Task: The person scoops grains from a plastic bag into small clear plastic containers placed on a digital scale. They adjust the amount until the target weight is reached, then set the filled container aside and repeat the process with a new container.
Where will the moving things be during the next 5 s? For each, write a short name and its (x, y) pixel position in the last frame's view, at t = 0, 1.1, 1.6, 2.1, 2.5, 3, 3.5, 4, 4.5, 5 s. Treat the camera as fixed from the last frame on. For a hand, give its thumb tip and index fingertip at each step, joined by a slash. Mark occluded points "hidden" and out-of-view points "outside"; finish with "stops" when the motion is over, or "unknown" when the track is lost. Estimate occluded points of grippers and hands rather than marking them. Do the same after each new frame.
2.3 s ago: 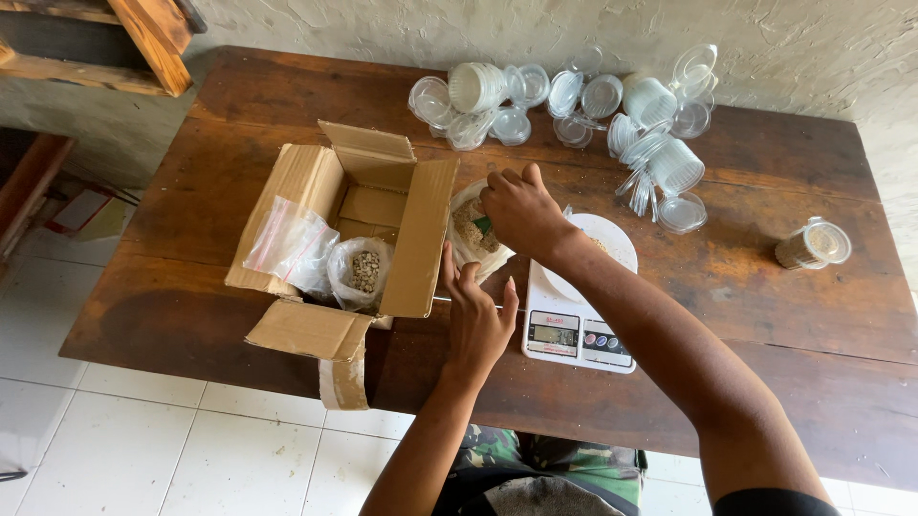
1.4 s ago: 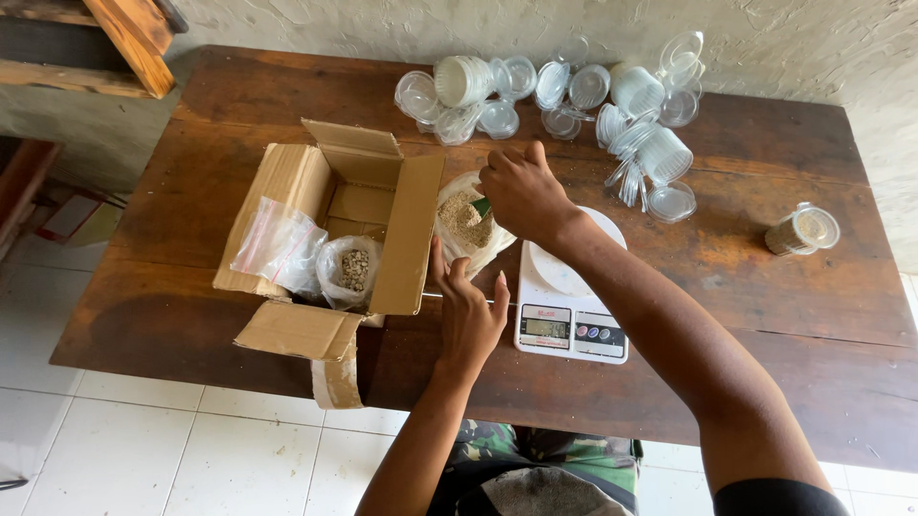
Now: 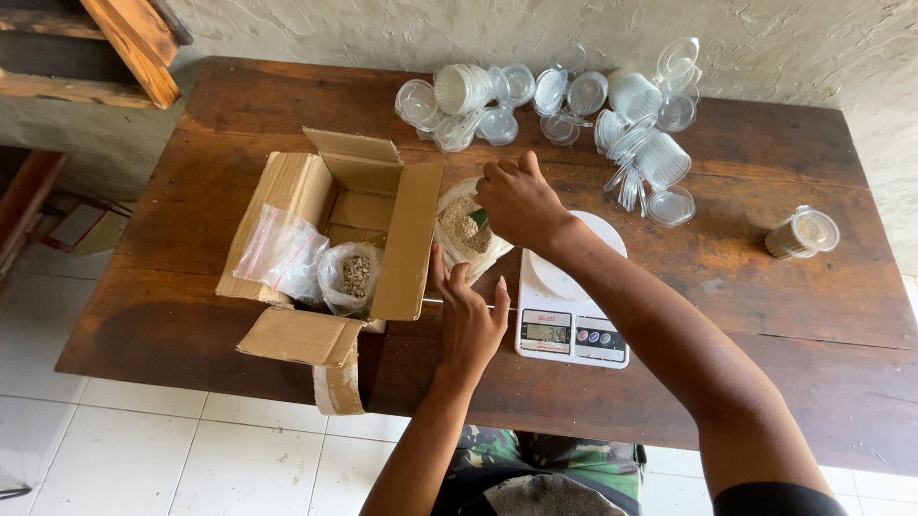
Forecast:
green plastic scoop: (478, 218) (538, 169) (615, 197) (597, 240) (598, 245) (598, 234) (602, 227) (603, 228) (596, 238) (595, 245)
right hand: (494, 195)/(494, 203) (555, 142)/(563, 162) (639, 172)/(643, 192) (613, 221)/(622, 226) (613, 226)/(623, 233) (623, 211)/(632, 228) (634, 206)/(638, 224) (633, 206)/(639, 224) (621, 224)/(629, 239) (624, 230)/(624, 246)

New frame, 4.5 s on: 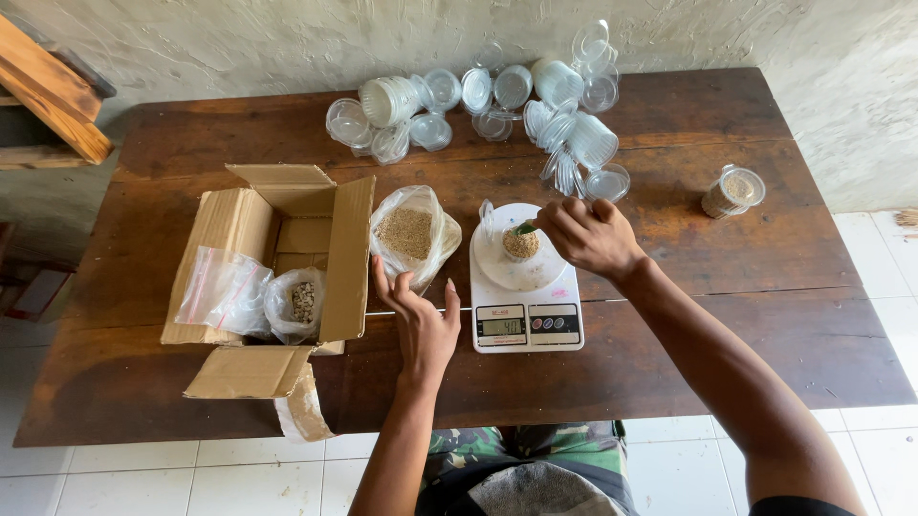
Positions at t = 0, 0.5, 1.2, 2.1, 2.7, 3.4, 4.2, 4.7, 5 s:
green plastic scoop: (525, 228) (525, 235) (532, 224) (509, 172) (467, 200) (419, 231) stops
left hand: (449, 285)/(415, 274) (449, 285)/(415, 274) (450, 284)/(416, 274) (450, 285)/(411, 267) (446, 286)/(402, 263) (451, 286)/(405, 264) (484, 309)/(454, 296) (525, 271)/(510, 231) (516, 234)/(512, 205)
right hand: (542, 211)/(554, 224) (546, 217)/(550, 231) (556, 202)/(561, 221) (525, 155)/(535, 168) (403, 199)/(404, 206) (425, 179)/(427, 159) (513, 234)/(512, 220) (526, 266)/(525, 228) (529, 260)/(528, 229)

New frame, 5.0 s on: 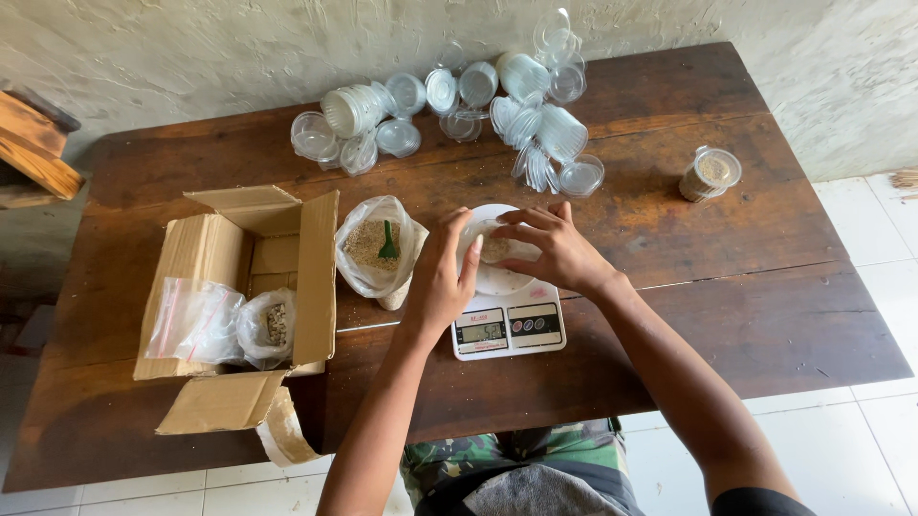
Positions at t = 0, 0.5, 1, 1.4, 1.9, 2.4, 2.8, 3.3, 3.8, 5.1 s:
small clear lidded plastic cup: (493, 247) (492, 242) (479, 227) (469, 231) (477, 241) (470, 253) (473, 253) (472, 255) (475, 255) (476, 246)
left hand: (478, 243)/(473, 212) (470, 232)/(460, 206) (460, 223)/(463, 196) (451, 224)/(460, 201) (455, 232)/(466, 209) (452, 235)/(465, 219) (451, 236)/(463, 223) (452, 235)/(472, 223) (455, 239)/(475, 222) (464, 237)/(479, 221)
right hand: (498, 266)/(495, 235) (498, 262)/(497, 230) (478, 251)/(487, 216) (478, 248)/(479, 227) (479, 264)/(480, 238) (471, 275)/(474, 250) (475, 275)/(479, 250) (472, 277)/(478, 243) (491, 257)/(486, 248) (502, 244)/(490, 236)

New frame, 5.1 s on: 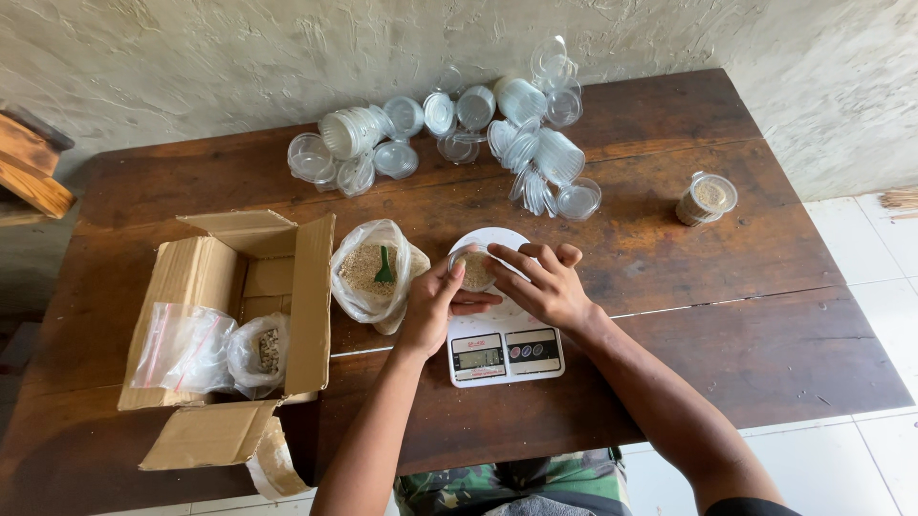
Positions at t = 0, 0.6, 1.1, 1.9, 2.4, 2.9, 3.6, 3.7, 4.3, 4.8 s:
left hand: (463, 264)/(478, 246) (455, 258)/(475, 247) (460, 259)/(481, 269) (456, 267)/(472, 269) (466, 264)/(482, 256) (474, 270)/(478, 245) (460, 265)/(468, 245) (457, 268)/(463, 245) (453, 264)/(460, 237) (466, 278)/(466, 247)
right hand: (502, 271)/(489, 263) (500, 274)/(487, 263) (497, 277)/(483, 266) (496, 275)/(482, 258) (498, 275)/(488, 258) (500, 274)/(489, 256) (500, 273)/(491, 255) (500, 273)/(491, 254) (501, 286)/(505, 233) (484, 302)/(492, 246)

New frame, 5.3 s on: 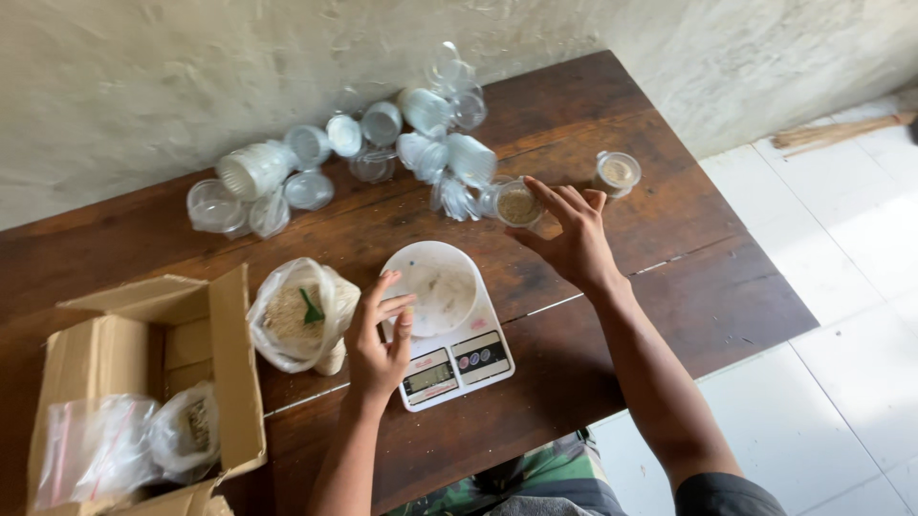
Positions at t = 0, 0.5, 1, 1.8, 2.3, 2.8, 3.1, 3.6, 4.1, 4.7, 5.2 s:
small clear lidded plastic cup: (518, 205) (626, 227) (636, 220) stops
left hand: (407, 315)/(388, 275) (409, 311)/(393, 278) (411, 309)/(395, 276) (409, 310)/(390, 276) (406, 307)/(387, 275) (402, 302)/(400, 280) (405, 305)/(407, 286) (423, 283)/(411, 249) (471, 188)/(472, 146) (475, 176)/(479, 144) (476, 183)/(481, 148)
right hand: (510, 235)/(526, 180) (613, 247)/(642, 203) (631, 239)/(649, 198) (629, 237)/(650, 192) (623, 250)/(666, 184) (546, 254)/(550, 229) (484, 253)/(484, 251) (480, 171)/(479, 152) (481, 162)/(485, 149) (485, 156)/(488, 149) (490, 159)/(493, 153)

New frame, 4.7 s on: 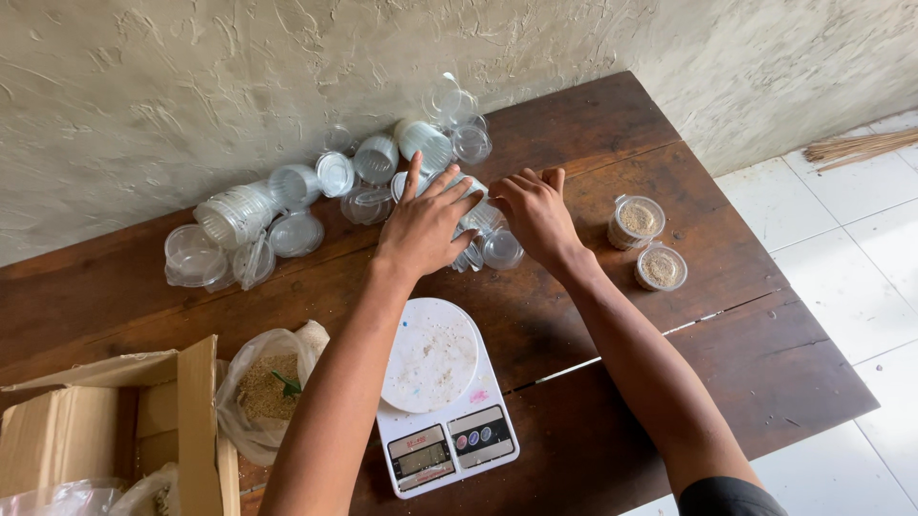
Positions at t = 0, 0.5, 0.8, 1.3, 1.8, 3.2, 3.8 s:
small clear lidded plastic cup: hidden hidden (495, 219) (496, 224) (496, 222) (410, 359) (386, 377)
left hand: (479, 231)/(484, 194) (480, 238)/(486, 198) (479, 237)/(485, 200) (467, 229)/(479, 200) (460, 219)/(477, 185) (382, 390)/(340, 338) (369, 401)/(342, 337)
right hand: (491, 205)/(494, 199) (497, 210)/(500, 205) (506, 208)/(504, 202) (507, 211)/(502, 202) (516, 213)/(512, 198) (430, 356)/(415, 326) (417, 347)/(415, 319)

